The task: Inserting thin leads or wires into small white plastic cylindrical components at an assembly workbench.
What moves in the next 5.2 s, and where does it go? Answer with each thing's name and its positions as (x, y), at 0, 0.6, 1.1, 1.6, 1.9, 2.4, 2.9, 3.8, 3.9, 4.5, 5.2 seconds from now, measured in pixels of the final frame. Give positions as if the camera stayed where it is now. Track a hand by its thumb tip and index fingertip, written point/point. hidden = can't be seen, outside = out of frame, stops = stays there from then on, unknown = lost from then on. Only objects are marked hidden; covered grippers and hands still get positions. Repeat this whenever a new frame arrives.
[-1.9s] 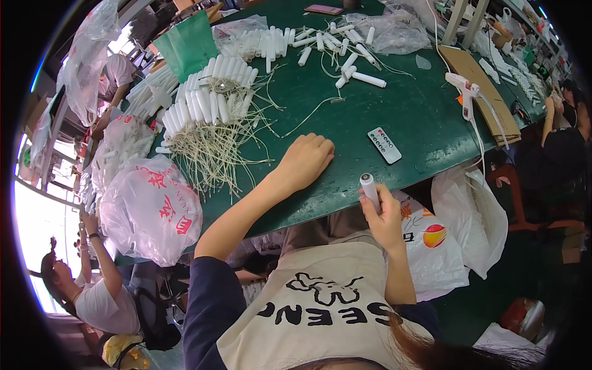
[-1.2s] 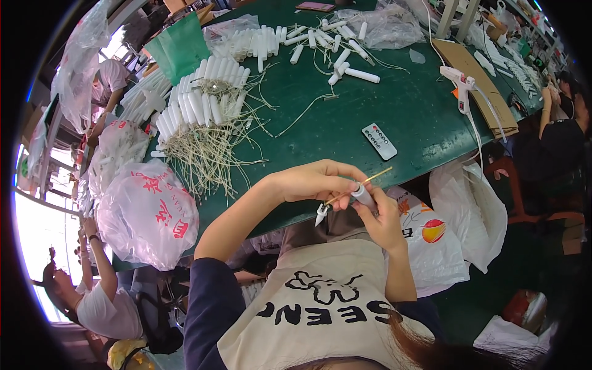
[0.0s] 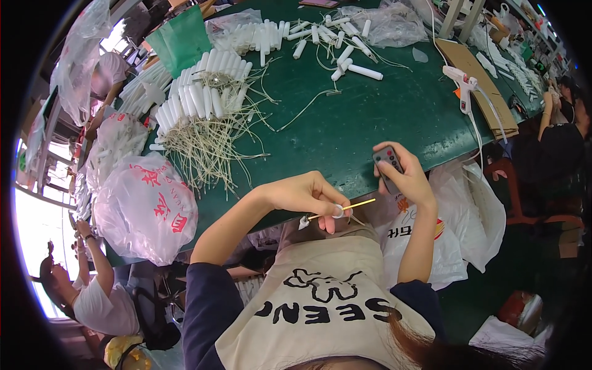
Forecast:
white plastic candle tube: (342, 212) (343, 214) (337, 214) (338, 212) (338, 212) (337, 213) (356, 196) (359, 182) (365, 179) (359, 170) hidden
small remote control: (388, 166) (397, 162) (402, 213) (394, 222) (415, 188) (392, 133) (398, 139) stops
thin stick with white flame-shaped tip: (338, 210) (337, 213) (332, 214) (332, 212) (333, 211) (331, 213) (328, 199) hidden hidden hidden (327, 160)
left hand: (339, 215)/(350, 216) (339, 217)/(348, 220) (335, 217)/(343, 220) (334, 215)/(343, 218) (336, 215)/(341, 219) (334, 215)/(341, 218) (348, 193)/(355, 196) (354, 153)/(352, 181) (350, 154)/(349, 183) (324, 143)/(335, 169) (172, 86)/(162, 105)
right hand: (380, 163)/(377, 151) (397, 143)/(394, 157) (394, 199)/(396, 213) (385, 212)/(387, 223) (411, 171)/(408, 185) (392, 124)/(401, 124) (356, 214)/(354, 194) (374, 186)/(369, 176) (379, 185)/(375, 175) (361, 180)/(367, 167) (346, 182)/(353, 176)

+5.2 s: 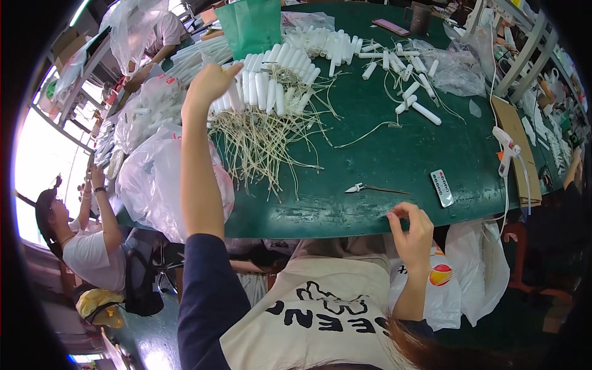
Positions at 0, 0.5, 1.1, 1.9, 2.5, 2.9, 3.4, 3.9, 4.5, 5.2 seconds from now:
thin stick with white flame-shaped tip: (375, 189) (375, 189) (375, 189) (375, 189) (375, 189) hidden hidden hidden hidden (388, 184)
yellow batteries: hidden hidden hidden hidden (389, 100) (423, 237) (418, 216) hidden hidden (412, 211)
white plastic candle tube: (406, 104) (406, 104) (406, 104) (397, 112) (412, 104) (463, 250) (417, 233) (415, 239) (411, 236) (417, 227)
left hand: (240, 67)/(222, 83) (245, 75)/(225, 81) (355, 78)/(339, 74) (378, 123)/(375, 118) (404, 116)/(389, 109) (438, 257)/(439, 238) (426, 194)/(439, 175) (427, 215)/(440, 194) (419, 212)/(443, 199) (378, 183)/(377, 179)
right hand: (389, 215)/(397, 212) (398, 214)/(401, 214) (387, 216)/(392, 214) (389, 213)/(393, 214) (400, 210)/(401, 210) (452, 283)/(457, 222) (402, 240)/(412, 226) (397, 236)/(408, 224) (396, 234)/(407, 223) (407, 229)/(415, 219)

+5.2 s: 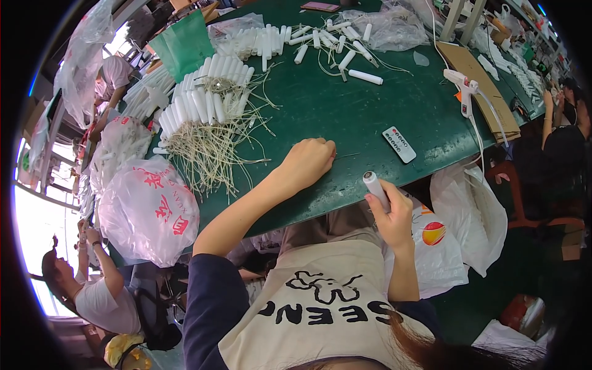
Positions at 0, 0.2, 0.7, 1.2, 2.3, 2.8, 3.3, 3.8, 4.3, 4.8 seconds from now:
small remote control: (399, 144) (399, 144) (399, 144) (399, 144) (398, 187) (401, 197) (380, 140) (385, 145) stops
thin stick with white flame-shaped tip: (339, 156) (343, 163) (355, 186) (346, 204) (333, 221) (332, 226) (335, 222) (334, 212) (350, 152) (339, 155)
yellow batteries: (368, 176) (368, 175) hidden hidden hidden hidden hidden hidden (363, 172) (348, 177)
white plastic candle tube: (376, 191) (376, 190) (378, 193) (364, 199) (349, 216) (350, 219) (352, 219) (350, 213) (380, 180) (360, 183)
left hand: (330, 158)/(328, 155) (336, 152)/(336, 150) (364, 178)/(364, 173) (355, 197)/(368, 201) (340, 218)/(355, 220) (341, 222)/(353, 225) (341, 220)/(356, 221) (339, 214)/(353, 217) (345, 156)/(350, 149) (338, 141)/(348, 165)
right hand: (368, 195)/(374, 183) (367, 195)/(374, 183) (364, 199)/(370, 185) (359, 206)/(363, 191) (397, 179)/(393, 182) (401, 187)/(402, 198) (380, 134)/(391, 139) (372, 169)/(376, 154) (380, 190)/(382, 177) (372, 190)/(373, 175)

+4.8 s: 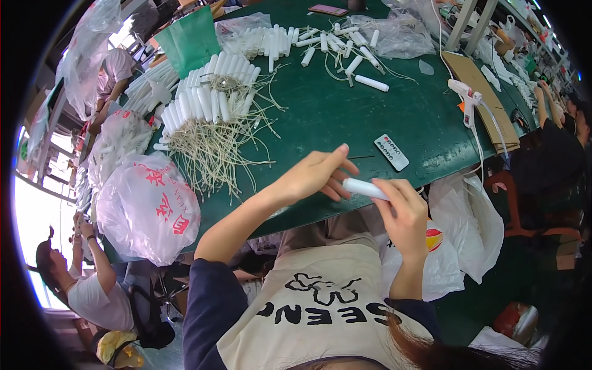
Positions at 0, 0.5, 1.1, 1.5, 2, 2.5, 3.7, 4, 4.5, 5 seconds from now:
yellow batteries: (354, 183) (338, 188) (305, 177) (278, 169) (169, 103) hidden (273, 155) (274, 159) (272, 160) (278, 162)
white plastic candle tube: (365, 189) (362, 196) (364, 194) (299, 180) hidden hidden hidden hidden hidden hidden
white plastic candle tube: (372, 83) (372, 83) (372, 83) (372, 83) (372, 83) (372, 83) (370, 87) (371, 88) (372, 72) (407, 59)
left hand: (346, 147)/(354, 171) (346, 170)/(342, 199) (334, 172)/(346, 181) (292, 173)/(299, 171) (178, 98)/(167, 111) (177, 94)/(166, 107) (269, 139)/(269, 147) (271, 142)/(270, 149) (270, 145)/(270, 152) (275, 147)/(274, 155)
right hand: (377, 196)/(379, 182) (376, 206)/(374, 191) (364, 205)/(371, 192) (333, 212)/(344, 184) (355, 197)/(355, 188) (357, 193)/(360, 185) (372, 104)/(377, 89) (377, 98)/(385, 88) (389, 73)/(380, 75) (437, 56)/(411, 59)

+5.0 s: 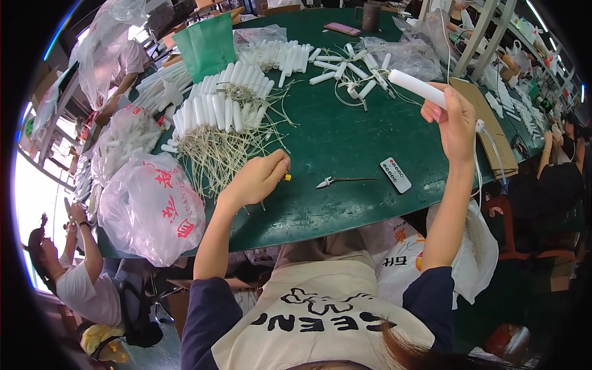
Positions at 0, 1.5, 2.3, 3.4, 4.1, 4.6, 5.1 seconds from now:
yellow batteries: (287, 177) (334, 142) (335, 152) (344, 132) (336, 134) (342, 141) (336, 144)
white plastic candle tube: (419, 89) (352, 163) stops
left hand: (285, 162)/(283, 169) (344, 145)/(337, 139) (336, 151)/(341, 147) (352, 136)/(345, 137) (349, 141)/(345, 138) (353, 152)/(343, 148) (342, 153)/(340, 149)
right hand: (446, 88)/(422, 88) (368, 155)/(371, 147) (364, 149)/(364, 146) (357, 145)/(358, 141) (358, 153)/(356, 150) stops

